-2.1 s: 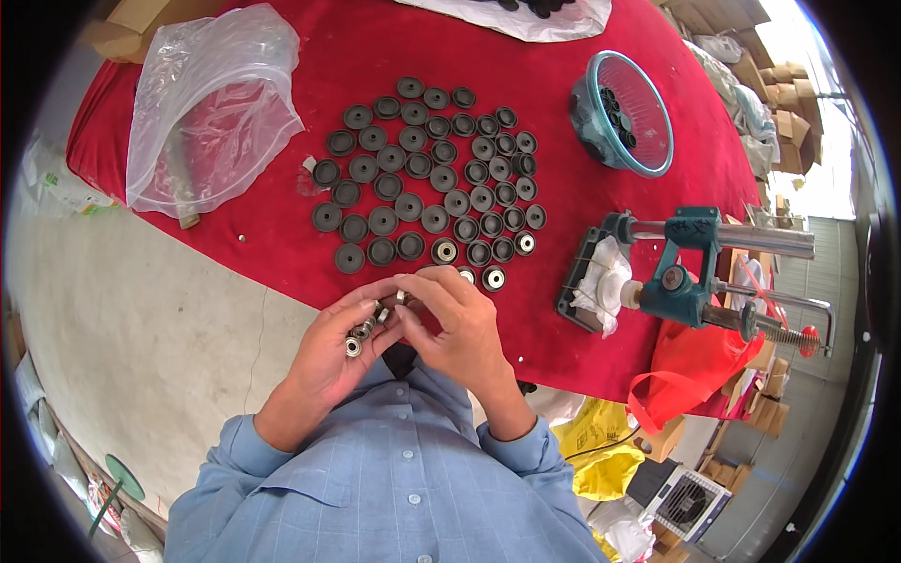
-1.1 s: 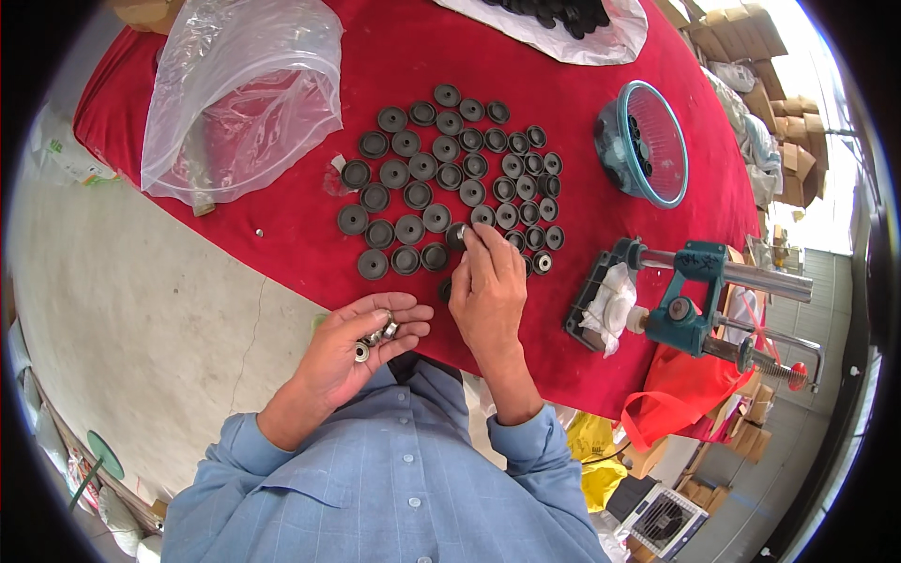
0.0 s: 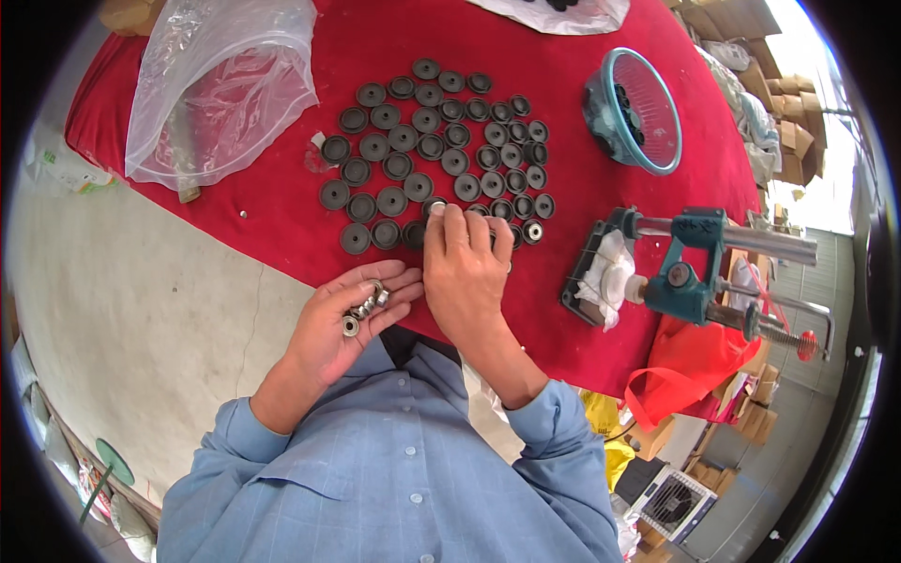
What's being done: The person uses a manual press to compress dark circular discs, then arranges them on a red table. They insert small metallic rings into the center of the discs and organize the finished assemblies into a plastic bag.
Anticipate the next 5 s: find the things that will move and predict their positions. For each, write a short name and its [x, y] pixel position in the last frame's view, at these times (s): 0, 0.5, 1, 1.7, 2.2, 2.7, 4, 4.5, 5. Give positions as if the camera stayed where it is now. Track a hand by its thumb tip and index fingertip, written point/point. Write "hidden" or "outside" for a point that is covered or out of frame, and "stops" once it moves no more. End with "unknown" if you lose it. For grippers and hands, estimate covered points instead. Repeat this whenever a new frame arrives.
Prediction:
small handful of metal bearings: [365, 308] [364, 306] [346, 304] [349, 306] [350, 308] [348, 311] [338, 314] [330, 314] [328, 306]
small metal ring bearing: hidden [380, 288] [421, 182] [427, 193] stops
small metal ring bearing: hidden hidden hidden hidden hidden [356, 292] [392, 206] stops
small metal ring bearing: hidden hidden hidden hidden hidden hidden hidden [331, 299] [363, 237]
left hand: [369, 280]/[399, 265] [361, 280]/[393, 259] [346, 270]/[375, 259] [349, 271]/[381, 263] [351, 274]/[383, 267] [337, 267]/[378, 258] [337, 283]/[369, 268] [330, 322]/[363, 263] [320, 292]/[341, 277]
right hand: [434, 243]/[442, 209] [394, 305]/[388, 278] [426, 192]/[426, 177] [432, 209]/[428, 191] [443, 231]/[433, 198] [381, 297]/[362, 264] [409, 240]/[396, 205] [355, 326]/[337, 299] [374, 264]/[363, 238]

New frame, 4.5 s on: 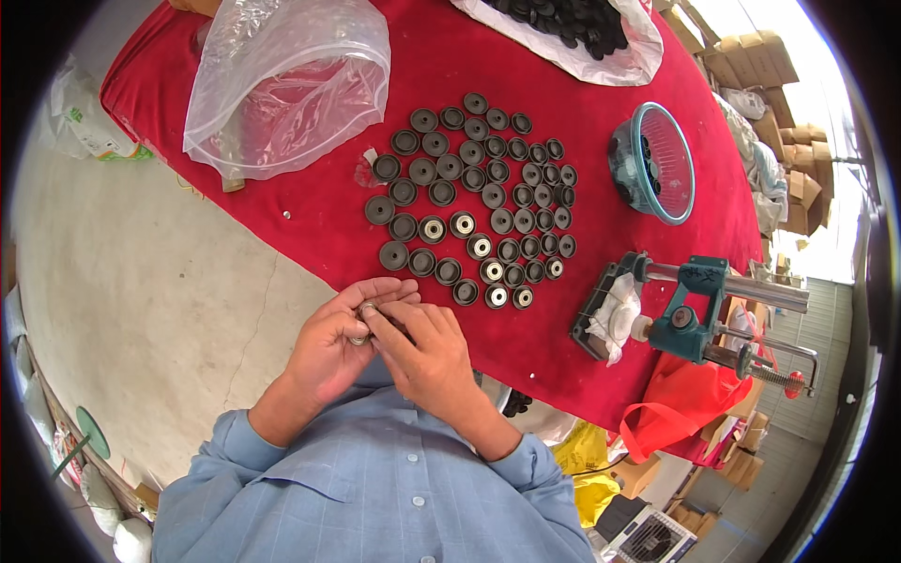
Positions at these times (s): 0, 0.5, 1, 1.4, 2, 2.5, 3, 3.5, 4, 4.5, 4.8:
small handful of metal bearings: [360, 324] [358, 316] [342, 309] [323, 238] hidden hidden hidden hidden hidden hidden hidden
small metal ring bearing: [367, 310] [405, 256] [392, 258] stops
small metal ring bearing: hidden [364, 311] [350, 306] [362, 220] [376, 217] stops
small metal ring bearing: hidden hidden hidden hidden hidden hidden hidden [458, 320] [499, 271] [519, 224] [520, 224]
left hand: [360, 331]/[397, 280] [352, 301]/[372, 290] [342, 302]/[360, 294] [355, 224]/[359, 219] [363, 232]/[380, 209] [360, 236]/[372, 204] [449, 330]/[458, 292] [428, 323]/[436, 306] [451, 273]/[468, 255] [487, 226]/[498, 214] [482, 236]/[497, 219]
right hand: [382, 338]/[370, 311] [407, 281]/[403, 256] [395, 294]/[392, 259] [408, 297]/[403, 260] [438, 306]/[436, 281] [425, 311]/[430, 277] [452, 331]/[461, 314] [561, 252]/[570, 245] [550, 261]/[557, 249] stops

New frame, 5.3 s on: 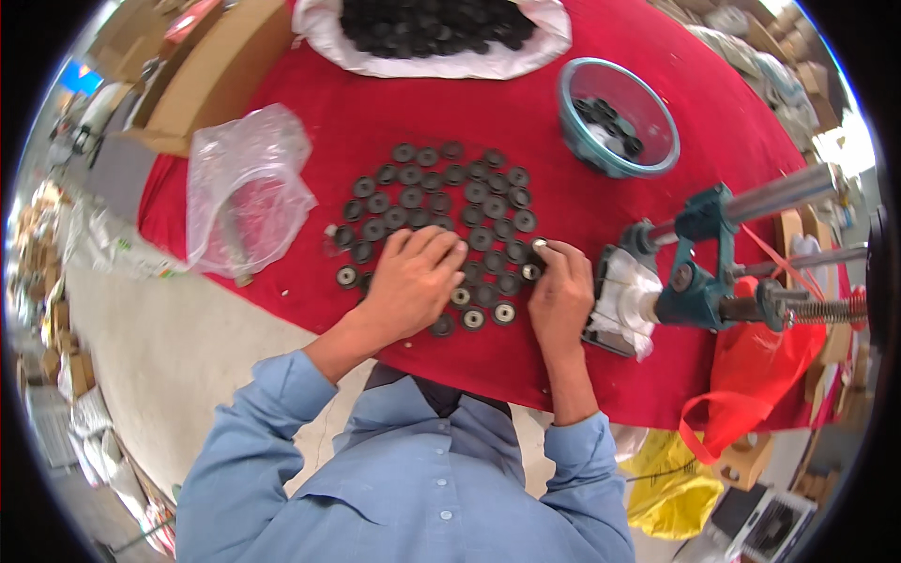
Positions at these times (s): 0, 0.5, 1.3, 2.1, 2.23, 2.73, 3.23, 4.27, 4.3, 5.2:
clear plastic zip bag: [246, 191] [246, 179] [229, 163] [258, 176] [255, 179] [236, 177] [230, 182] [261, 158] stops
large handful of metal bearings: hidden hidden hidden hidden hidden [239, 137] [242, 120] [252, 173] [251, 184] [333, 279]
left hand: [456, 278]/[462, 249] [190, 215]/[223, 192] [260, 176]/[265, 141] [290, 132]/[281, 123] [293, 133]/[284, 123] [235, 176]/[252, 162] [240, 130]/[253, 116] [233, 157]/[238, 141] [232, 163]/[237, 146] [313, 256]/[326, 240]
right hand: [550, 272]/[545, 249] [553, 270]/[551, 247] [553, 269]/[553, 246] [361, 220]/[394, 150] [300, 182]/[330, 131] [223, 237]/[199, 204] [250, 104]/[280, 88] [288, 52]/[289, 61] [298, 49]/[297, 57] [343, 300]/[339, 273]

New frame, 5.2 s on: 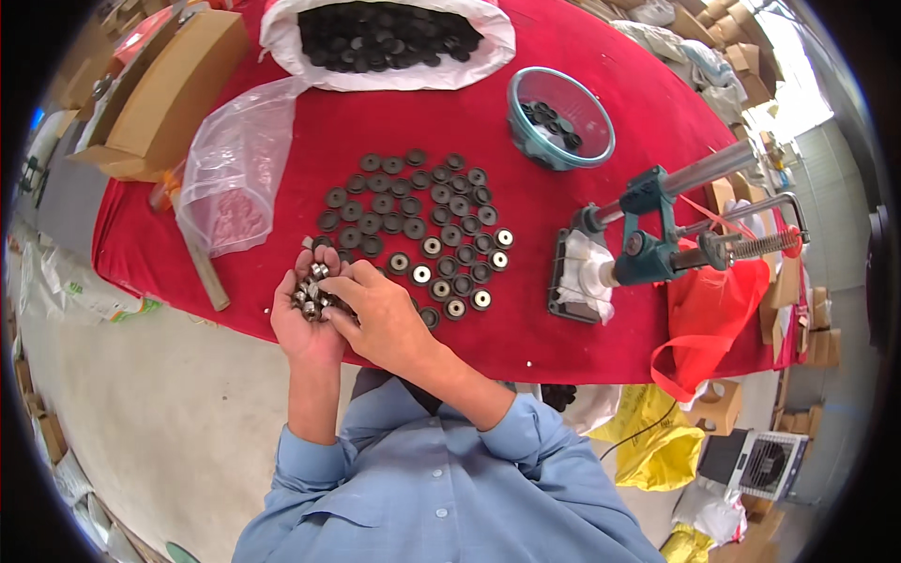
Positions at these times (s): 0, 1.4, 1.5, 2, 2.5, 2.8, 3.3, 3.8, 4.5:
large handful of metal bearings: [313, 291] [395, 371] [396, 371] [397, 369] [402, 363] [398, 369] stops
small metal ring bearing: [320, 286] [451, 234] stops
small metal ring bearing: hidden hidden hidden hidden hidden [416, 359] [488, 217] stops
left hand: [289, 272]/[303, 253] [386, 337]/[409, 348] [387, 337]/[409, 349] [386, 334]/[408, 342] [385, 329]/[414, 325] [386, 333]/[416, 326] [391, 338]/[428, 333] stops
right hand: [332, 309]/[325, 282] [460, 248]/[454, 235] [465, 255]/[455, 235] [471, 267]/[457, 239] [442, 331]/[419, 304] [434, 349]/[421, 334] [499, 223]/[496, 214] [498, 229]/[493, 217] [514, 217]/[492, 193]

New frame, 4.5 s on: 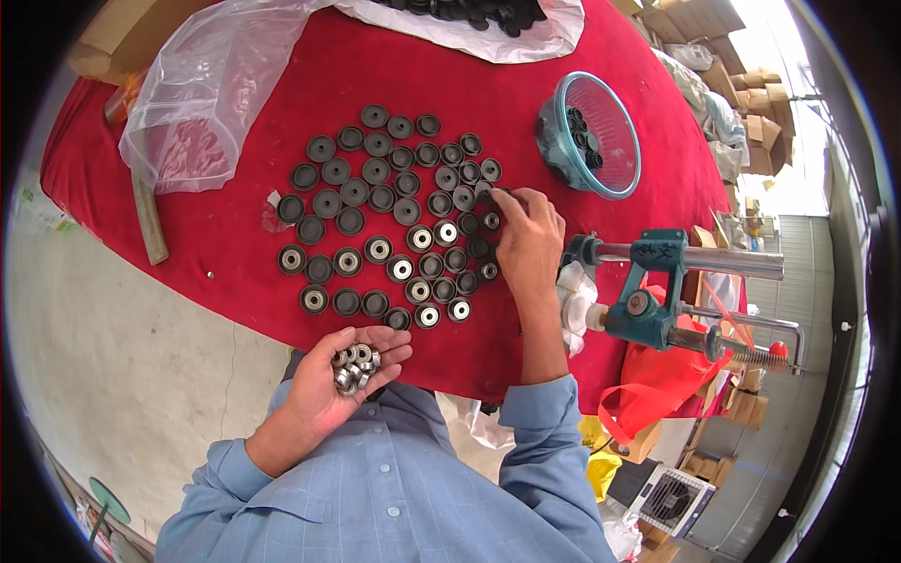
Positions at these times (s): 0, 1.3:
right hand: [514, 222]/[499, 190] [394, 361]/[384, 332]

